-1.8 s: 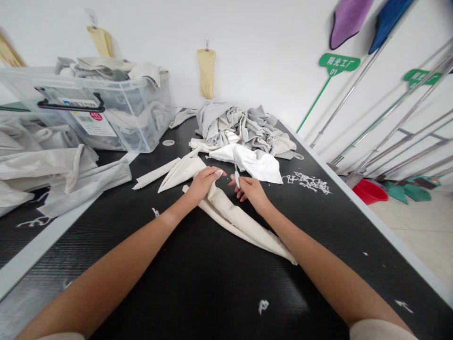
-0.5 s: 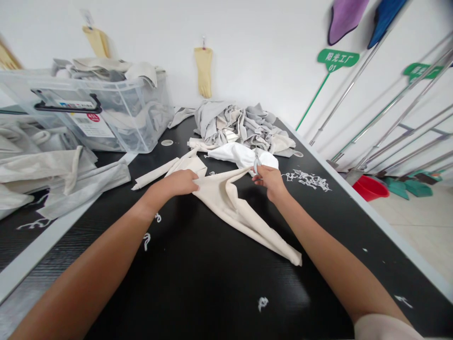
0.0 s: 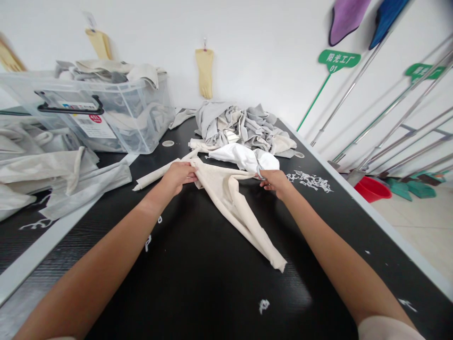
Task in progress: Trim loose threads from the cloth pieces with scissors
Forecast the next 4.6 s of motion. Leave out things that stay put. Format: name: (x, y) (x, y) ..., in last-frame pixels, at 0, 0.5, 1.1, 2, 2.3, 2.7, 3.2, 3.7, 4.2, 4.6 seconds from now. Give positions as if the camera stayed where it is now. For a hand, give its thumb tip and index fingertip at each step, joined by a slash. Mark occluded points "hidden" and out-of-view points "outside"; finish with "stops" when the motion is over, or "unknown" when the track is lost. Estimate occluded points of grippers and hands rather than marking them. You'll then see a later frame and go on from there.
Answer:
scissors with pale blue handles: (260, 173) (244, 163) (235, 170) (230, 175) (225, 171) (225, 172) (222, 172) (220, 172) (218, 179) (219, 178)
long cream cloth piece: (235, 204) (243, 212) (244, 217) (242, 217) (241, 216) (240, 215) (239, 216) (240, 218) (239, 219) (237, 221)
left hand: (202, 170)/(197, 166) (227, 169)/(224, 167) (230, 177)/(227, 175) (224, 175)/(222, 176) (217, 169)/(216, 173) (214, 167)/(216, 171) (215, 169)/(216, 173) (213, 169)/(214, 173) (209, 167)/(211, 171) (209, 167)/(211, 170)
right hand: (256, 173)/(258, 175) (241, 165)/(242, 169) (234, 175)/(243, 183) (229, 179)/(229, 184) (223, 174)/(223, 179) (224, 175)/(225, 180) (222, 177)/(222, 181) (221, 178)/(222, 183) (218, 182)/(227, 189) (220, 182)/(228, 189)

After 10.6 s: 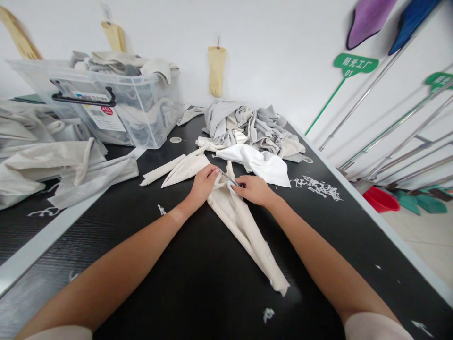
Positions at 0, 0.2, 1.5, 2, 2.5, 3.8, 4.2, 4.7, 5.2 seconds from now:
scissors with pale blue handles: (231, 181) (232, 180) (230, 179) (229, 177) (239, 174) stops
long cream cloth piece: (243, 224) (243, 224) (243, 225) (244, 225) (244, 223) (237, 215) (237, 215) (236, 214) (236, 211)
right hand: (230, 186)/(241, 192) (231, 184)/(242, 191) (230, 184)/(243, 192) (228, 180)/(242, 189) (233, 172)/(240, 184) stops

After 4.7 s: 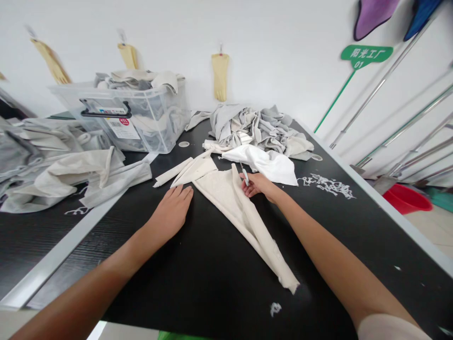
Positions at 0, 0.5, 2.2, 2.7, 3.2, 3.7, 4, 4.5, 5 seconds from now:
scissors with pale blue handles: (245, 175) (245, 176) hidden (301, 250) (303, 218) (303, 182) (301, 184) stops
long cream cloth piece: (242, 212) (241, 209) (246, 218) (246, 219) (244, 200) (242, 184) (242, 186) stops
left hand: (183, 204)/(195, 192) (223, 229)/(240, 222) (261, 264)/(266, 266) (264, 272)/(268, 276) (273, 239)/(279, 237) (275, 210)/(283, 209) (278, 210)/(281, 213) (279, 216)/(285, 220) (277, 225)/(272, 225)

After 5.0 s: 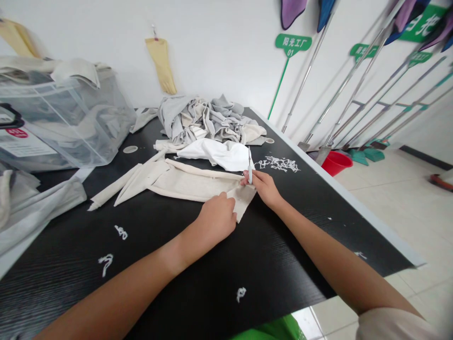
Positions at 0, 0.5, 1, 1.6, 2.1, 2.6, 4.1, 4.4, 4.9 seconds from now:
left hand: (235, 213)/(232, 215) (238, 210)/(235, 214) (242, 195)/(239, 200) (238, 200)/(238, 196) (234, 209)/(234, 204) (231, 212)/(234, 202) (253, 215)/(251, 215) (257, 222)/(260, 225) (261, 226)/(261, 229)

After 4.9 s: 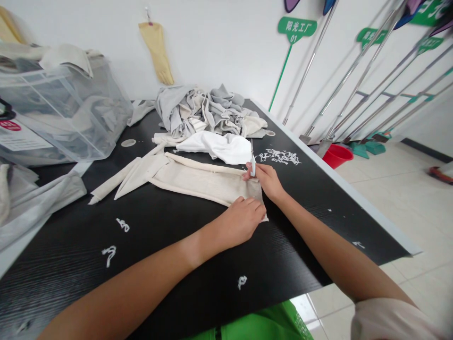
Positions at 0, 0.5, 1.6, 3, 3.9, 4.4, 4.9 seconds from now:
scissors with pale blue handles: (253, 163) (253, 164) (255, 163) (267, 196) (252, 203) (252, 200) (240, 184)
long cream cloth piece: (206, 182) (206, 181) (207, 181) (201, 178) (203, 179) (203, 179) (196, 176)
left hand: (262, 218)/(262, 220) (262, 219)/(263, 221) (262, 214)/(263, 217) (236, 181)/(238, 184) (240, 186)/(243, 187) (243, 187)/(245, 189) (233, 174)/(236, 175)
right hand: (249, 163)/(247, 177) (249, 164)/(248, 178) (250, 163)/(248, 177) (265, 195)/(269, 221) (249, 200)/(249, 228) (250, 197)/(249, 227) (237, 175)/(239, 202)

